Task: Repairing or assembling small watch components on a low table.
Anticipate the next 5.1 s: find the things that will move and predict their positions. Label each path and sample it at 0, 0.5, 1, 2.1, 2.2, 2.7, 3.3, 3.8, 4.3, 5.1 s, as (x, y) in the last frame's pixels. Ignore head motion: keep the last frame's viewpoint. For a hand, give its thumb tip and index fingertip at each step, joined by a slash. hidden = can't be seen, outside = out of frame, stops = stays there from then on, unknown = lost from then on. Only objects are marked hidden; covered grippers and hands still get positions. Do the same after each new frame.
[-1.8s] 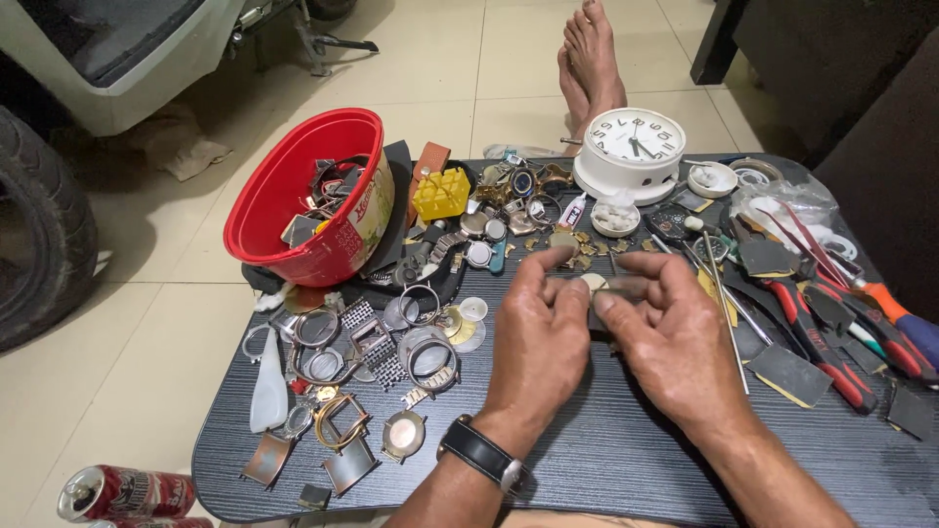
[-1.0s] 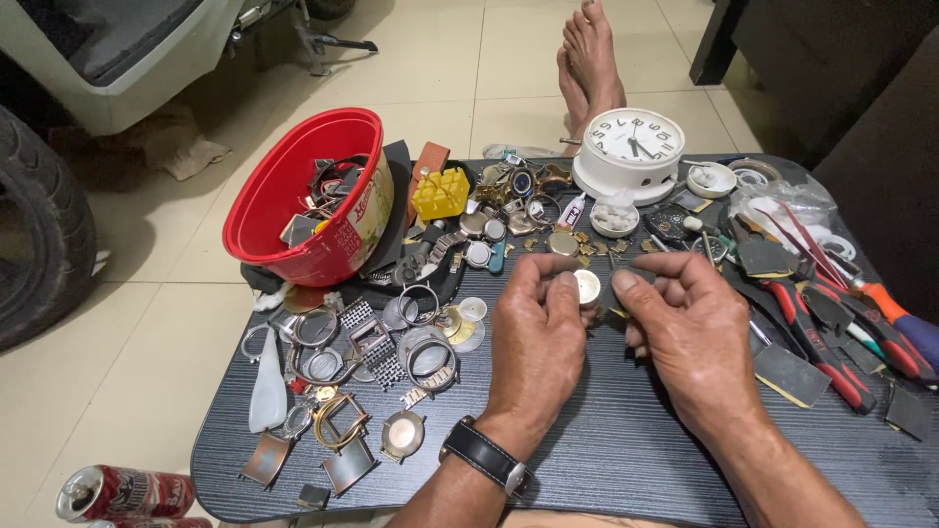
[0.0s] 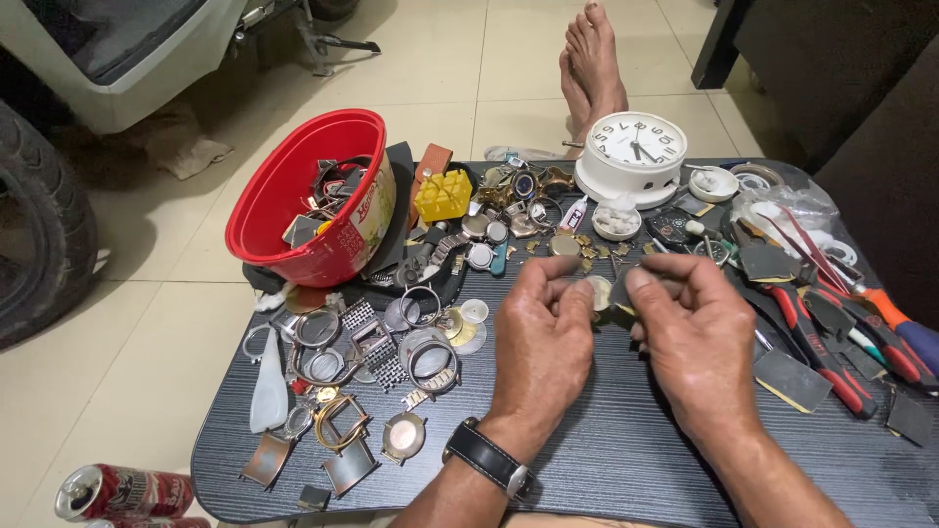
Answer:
small round gold watch dial: (596, 293) (604, 292) (595, 286) (595, 283) (595, 282) (596, 288) (607, 304) (611, 313) (612, 314) (592, 301)
small dark sandpaper piece: (625, 290) (624, 293) (611, 304) (624, 289) (625, 288) (616, 300) (626, 290) (624, 293) (628, 291) (610, 304)
left hand: (587, 291)/(580, 262) (598, 300)/(602, 295) (584, 292)/(593, 281) (593, 300)/(586, 265) (597, 294)/(594, 276) (588, 298)/(595, 278) (595, 305)/(607, 300) (596, 305)/(594, 278) (605, 292)/(595, 278) (575, 294)/(575, 263)
right hand: (633, 286)/(640, 266) (629, 296)/(634, 271) (617, 308)/(623, 280) (621, 302)/(632, 270) (621, 299)/(628, 274) (620, 303)/(626, 273) (624, 293)/(631, 272) (623, 298)/(625, 273) (622, 294)/(626, 274) (612, 309)/(617, 285)

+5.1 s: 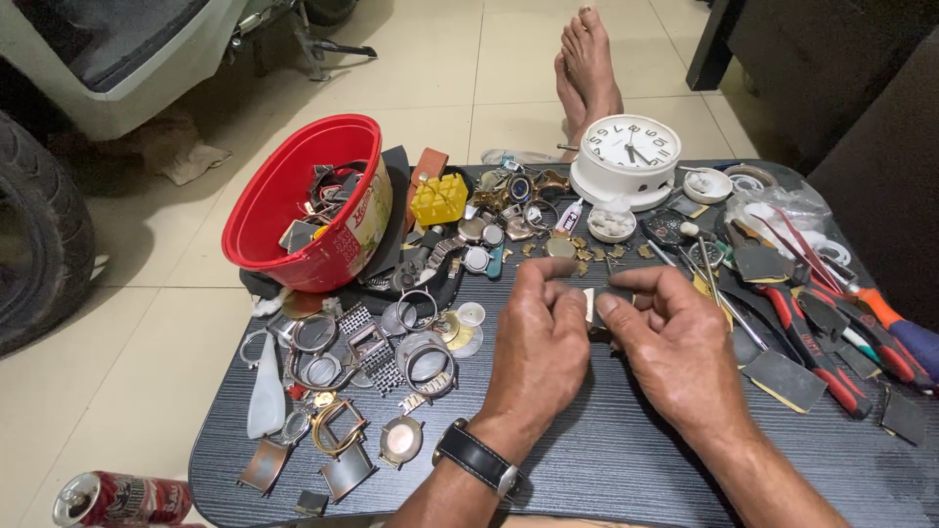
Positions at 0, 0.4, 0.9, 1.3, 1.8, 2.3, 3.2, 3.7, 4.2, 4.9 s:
small round gold watch dial: (590, 304) (599, 300) (608, 308) (591, 293) (594, 280) (591, 289) (606, 310) (593, 308) (601, 291) (599, 295)
small dark sandpaper piece: (607, 307) (618, 299) (622, 290) (613, 306) (608, 301) (614, 301) (617, 303) (606, 305) (620, 305) (630, 297)
left hand: (573, 297)/(572, 265) (583, 296)/(574, 262) (587, 312)/(586, 265) (572, 304)/(577, 282) (585, 291)/(601, 294) (573, 290)/(588, 278) (598, 306)/(592, 277) (584, 291)/(581, 269) (589, 299)/(596, 283) (581, 294)/(593, 282)
right hand: (610, 312)/(615, 287) (615, 298)/(621, 279) (619, 294)/(628, 274) (613, 306)/(620, 281) (613, 304)/(616, 280) (621, 299)/(624, 282) (620, 301)/(618, 278) (608, 307)/(616, 279) (621, 304)/(626, 276) (627, 295)/(634, 273)

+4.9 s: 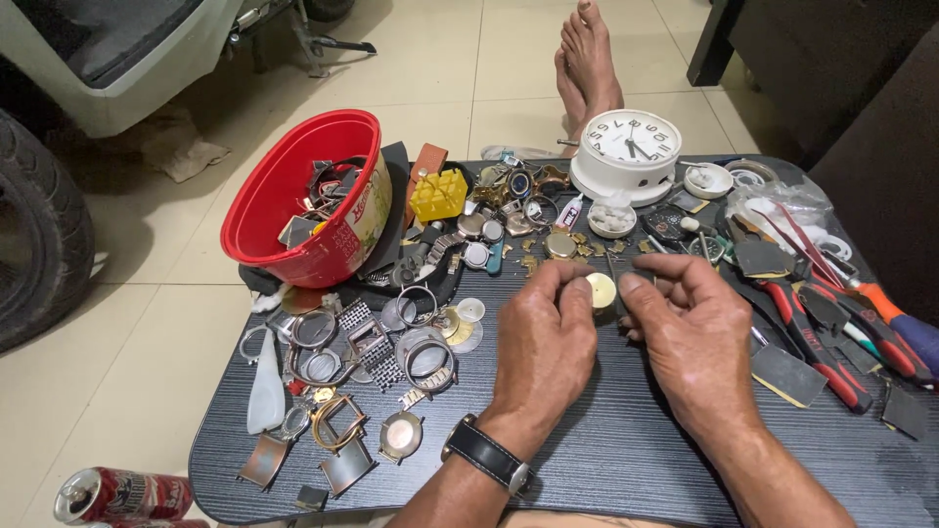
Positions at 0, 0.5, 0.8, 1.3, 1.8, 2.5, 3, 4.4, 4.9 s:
left hand: (581, 289)/(593, 277) (586, 289)/(582, 269) (598, 301)/(601, 282) (590, 295)/(586, 273) (595, 301)/(601, 281) (590, 296)/(599, 284) (587, 298)/(601, 288) (580, 295)/(573, 261) (589, 299)/(576, 261)
right hand: (627, 290)/(634, 268) (617, 300)/(615, 274) (625, 294)/(638, 267) (618, 295)/(616, 280) (619, 300)/(618, 280) (619, 293)/(622, 279) (623, 291)/(626, 272) stops

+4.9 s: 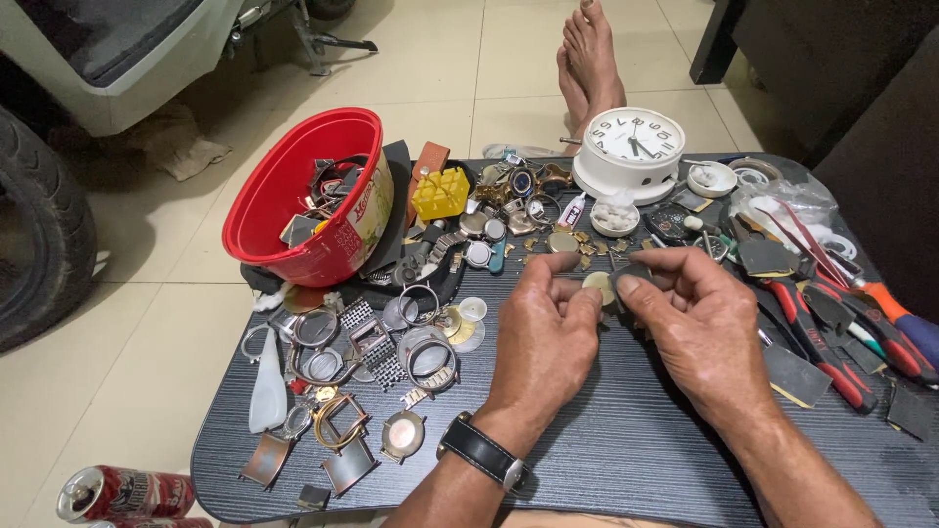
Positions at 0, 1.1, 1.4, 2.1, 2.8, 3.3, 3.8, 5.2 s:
small round gold watch dial: (599, 287) (608, 310) (602, 294) (608, 303) (609, 304) (601, 292) (608, 300) (613, 314)
right hand: (627, 293)/(633, 264) (614, 304)/(609, 271) (620, 297)/(622, 269) (619, 282)/(628, 265) (620, 284)/(631, 266) (622, 284)/(633, 266) (629, 277)/(639, 265) (619, 295)/(617, 282)

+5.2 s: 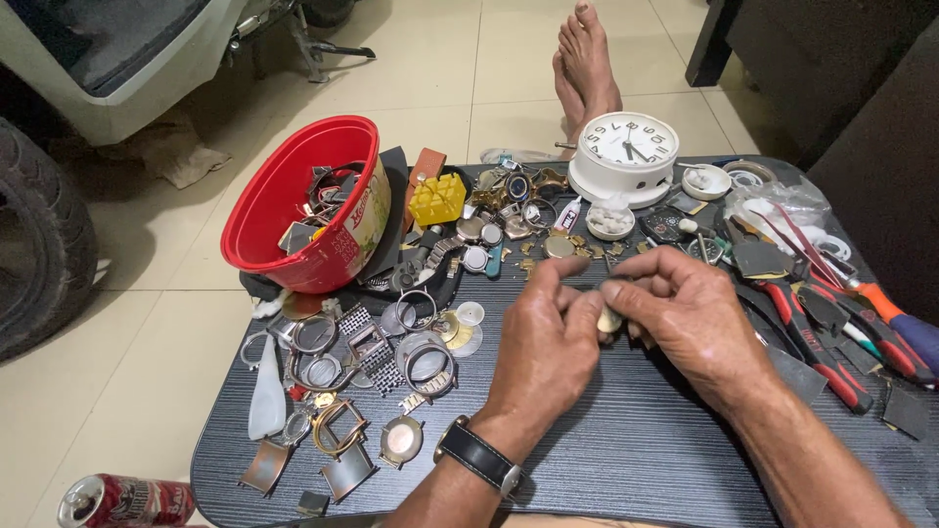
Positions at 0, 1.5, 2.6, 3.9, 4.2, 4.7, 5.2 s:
small round gold watch dial: (607, 317) (590, 291) (591, 296) (587, 295) (592, 298) (589, 296) (590, 282)
small dark sandpaper piece: (618, 293) (604, 302) (600, 306) (595, 308) (602, 304) stops
left hand: (595, 301)/(583, 263) (575, 293)/(569, 260) (578, 292)/(563, 255) (569, 287)/(556, 256) (570, 288)/(556, 252) (570, 286)/(553, 251) (567, 279)/(565, 252)
right hand: (613, 297)/(612, 285) (604, 302)/(610, 288) (600, 303)/(605, 293) (592, 296)/(607, 283) (600, 294)/(617, 282) stops

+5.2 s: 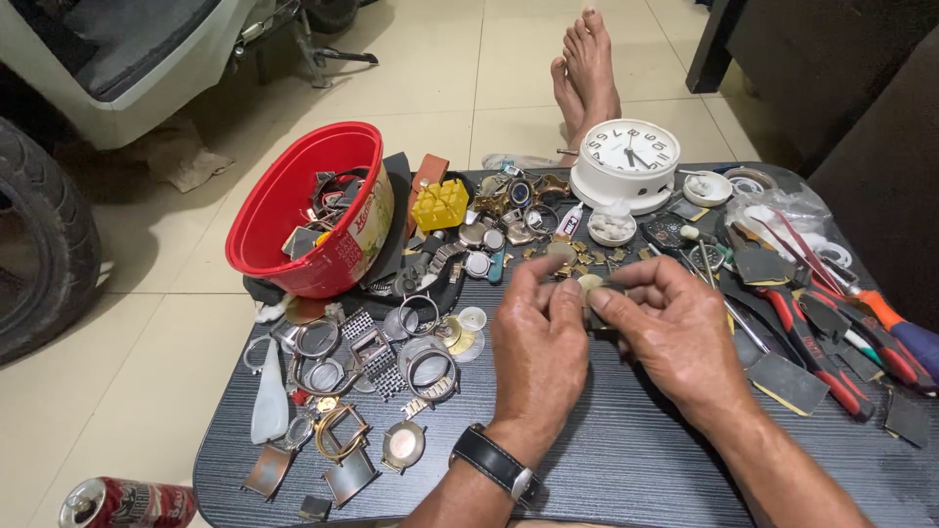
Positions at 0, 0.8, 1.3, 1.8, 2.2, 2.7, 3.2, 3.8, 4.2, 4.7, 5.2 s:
small dark sandpaper piece: (600, 308) (612, 298) (613, 297) (624, 289) (617, 297) (619, 295) (608, 301) (605, 298) (615, 297) stops
left hand: (567, 285)/(565, 257) (577, 298)/(585, 289) (576, 300)/(588, 290) (591, 311)/(598, 294) (597, 298)/(596, 296) (572, 283)/(573, 278) (573, 285)/(579, 280) (575, 283)/(580, 280) (588, 292)/(590, 292) (584, 296)/(587, 288) (582, 298)/(587, 292)
right hand: (600, 298)/(617, 282) (602, 301)/(621, 268) (609, 292)/(626, 263) (621, 282)/(636, 260) (610, 290)/(619, 268) (611, 295)/(624, 265) (608, 296)/(622, 283) (605, 297)/(615, 281) (617, 292)/(627, 274) stops

